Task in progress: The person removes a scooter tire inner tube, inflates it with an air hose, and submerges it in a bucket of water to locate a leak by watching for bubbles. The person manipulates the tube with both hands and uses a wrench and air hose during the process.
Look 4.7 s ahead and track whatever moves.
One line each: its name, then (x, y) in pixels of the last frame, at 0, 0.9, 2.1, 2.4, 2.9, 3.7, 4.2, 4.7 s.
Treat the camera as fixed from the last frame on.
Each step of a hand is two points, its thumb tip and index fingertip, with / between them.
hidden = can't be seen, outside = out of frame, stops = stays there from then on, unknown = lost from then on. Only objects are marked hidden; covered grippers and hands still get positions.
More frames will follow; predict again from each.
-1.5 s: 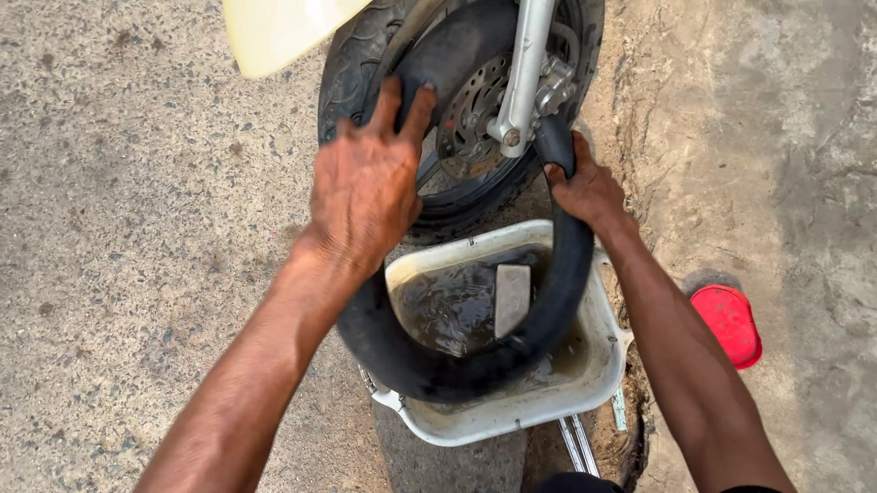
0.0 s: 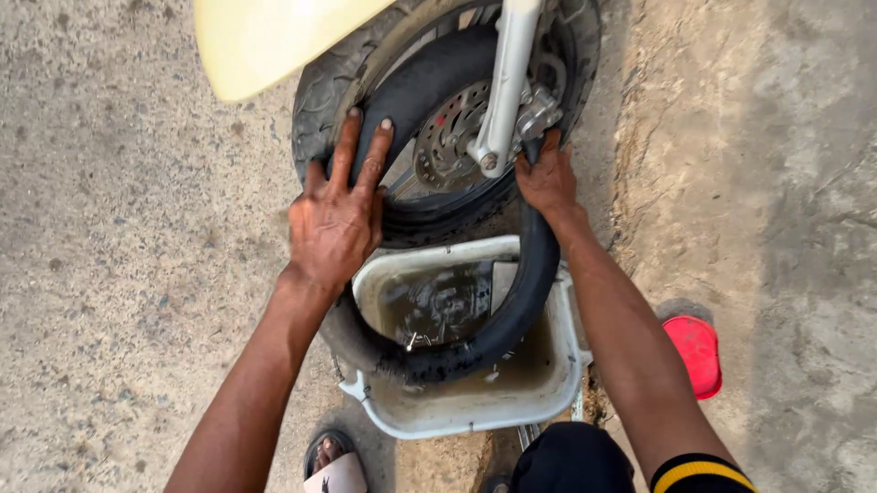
black rubber inner tube: (445, 362) (435, 360) (467, 373) (487, 366) (459, 362) (426, 366) (422, 367) (419, 363)
left hand: (373, 194)/(386, 128) (346, 271)/(372, 262) (368, 315)/(406, 299) (380, 328)/(405, 310) (339, 325)/(401, 308) (369, 142)/(388, 50) (372, 201)/(347, 139) (364, 168)/(378, 89)
right hand: (519, 154)/(553, 124) (424, 284)/(417, 306) (318, 251)/(335, 229) (344, 327)/(354, 307) (373, 266)/(355, 228) (537, 141)/(553, 141) (542, 131)/(561, 119) (548, 129)/(562, 116)

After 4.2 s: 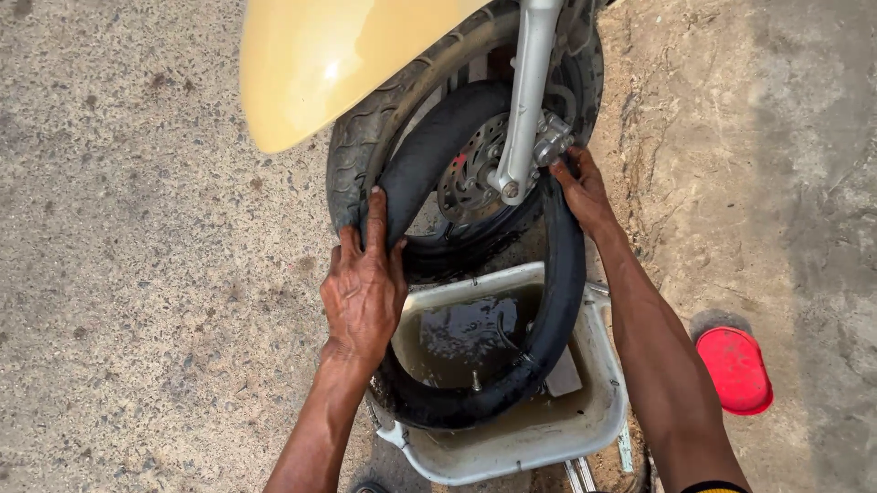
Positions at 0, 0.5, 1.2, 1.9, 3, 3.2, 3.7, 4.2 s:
black rubber inner tube: (459, 407) (455, 403) (492, 398) (536, 376) (503, 377) (505, 382) (531, 372) (523, 372)
left hand: (399, 242)/(373, 186) (388, 211)/(398, 138) (403, 243)/(375, 207) (418, 274)/(375, 261) (434, 293)/(387, 270) (443, 312)/(401, 282) (500, 329)/(471, 319) (492, 356)/(479, 349)
right hand: (549, 162)/(566, 149) (555, 159)/(566, 146) (602, 160)/(608, 144) (610, 115)/(617, 72) (551, 395)/(542, 354) (558, 389)/(542, 347) (561, 387)/(551, 348) (548, 395)/(540, 348)

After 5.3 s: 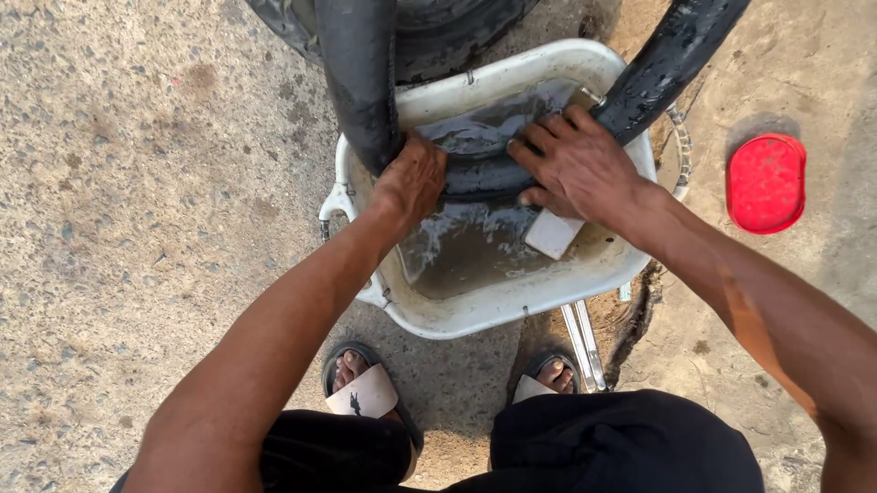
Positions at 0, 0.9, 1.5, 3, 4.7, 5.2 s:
black rubber inner tube: (482, 175) (514, 198) (522, 198) (468, 112) (502, 161) (479, 169)
left hand: (415, 193)/(417, 169) (472, 230)/(437, 198) (491, 228)/(467, 174) (426, 180)/(412, 144) (463, 196)/(449, 148) (427, 182)/(421, 156)
right hand: (527, 200)/(526, 148) (517, 194)/(519, 152) (490, 198)/(483, 188) outside (744, 309)/(793, 273) (534, 200)/(525, 143)

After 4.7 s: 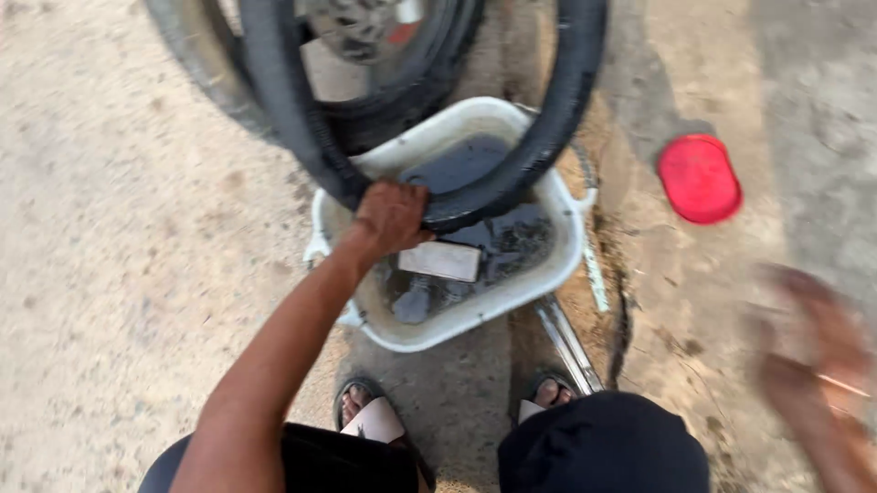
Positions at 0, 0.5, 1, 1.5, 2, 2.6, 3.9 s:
black rubber inner tube: (459, 205) (444, 216) (451, 211) (453, 210) (451, 211) (428, 215) (459, 206)
left hand: (431, 239)/(414, 202) (408, 235)/(402, 215) (416, 224)/(418, 207) (418, 219)/(416, 207) (412, 224)/(412, 208) (344, 209)/(355, 191) (392, 217)/(390, 196)
right hand: (661, 288)/(685, 244) (486, 231)/(470, 188) (485, 195)/(487, 186) (484, 195)/(487, 187) (485, 195)/(488, 186) (492, 192)/(486, 178) (510, 182)/(522, 175)

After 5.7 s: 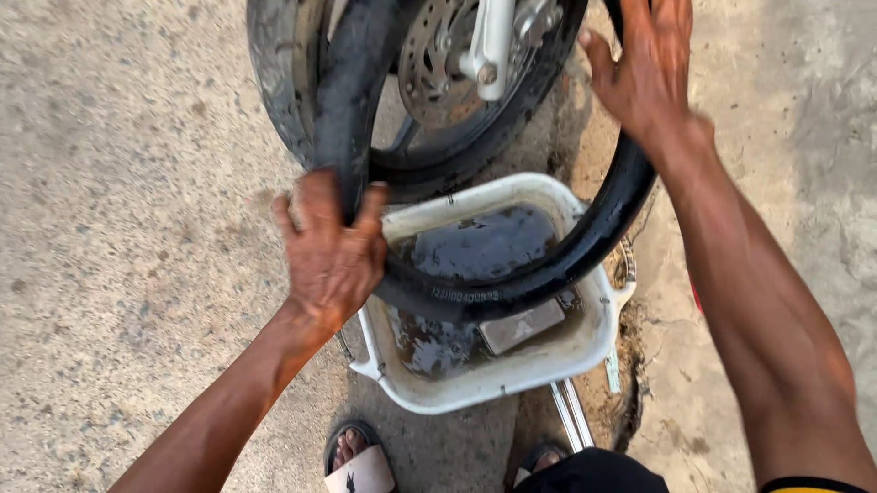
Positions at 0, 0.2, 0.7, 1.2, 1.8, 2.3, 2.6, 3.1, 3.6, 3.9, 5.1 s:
black rubber inner tube: (480, 297) (481, 289) (488, 271) (490, 266) (490, 261) (490, 259) (490, 257) (490, 255) (493, 253) (487, 287) (521, 303)
left hand: (389, 233)/(369, 193) (432, 262)/(385, 257) (438, 298)/(417, 246) (440, 285)/(425, 246) (432, 265)/(433, 247) (437, 264)/(432, 243) (436, 262)/(432, 241) (426, 258)/(434, 239) (432, 253)/(436, 236) (430, 294)/(424, 251) (384, 46)/outside
right hand: (586, 39)/outside (539, 277)/(525, 233) (543, 290)/(547, 249) (546, 279)/(565, 249) (549, 263)/(562, 259) (546, 258)/(558, 254) (545, 259)/(559, 256) (546, 256)/(560, 253) (547, 254)/(561, 256) (542, 300)/(532, 246) (664, 91)/(682, 66)

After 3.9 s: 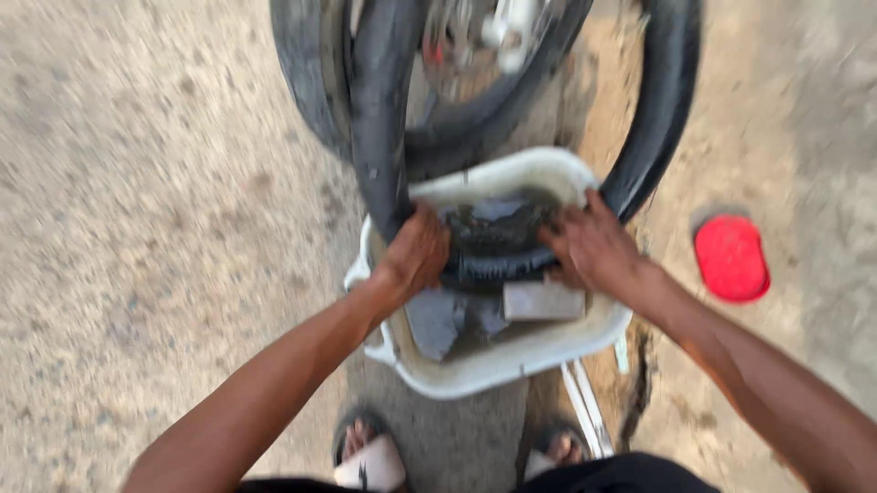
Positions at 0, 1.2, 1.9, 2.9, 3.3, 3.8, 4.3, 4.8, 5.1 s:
black rubber inner tube: (496, 268) (539, 279) (511, 257) (487, 246) (487, 247) (495, 252) stops
left hand: (438, 277)/(431, 233) (403, 9)/outside (431, 197)/(430, 159) (433, 237)/(428, 221) (431, 224)/(423, 212) (450, 256)/(448, 229) (466, 260)/(446, 221) (445, 249)/(447, 221) (443, 248)/(444, 223)
right hand: (553, 279)/(542, 226) (678, 63)/(691, 41) (567, 184)/(566, 141) (544, 242)/(551, 239) (537, 240)/(547, 243) (543, 246)/(543, 234) (544, 243)/(555, 252) stops

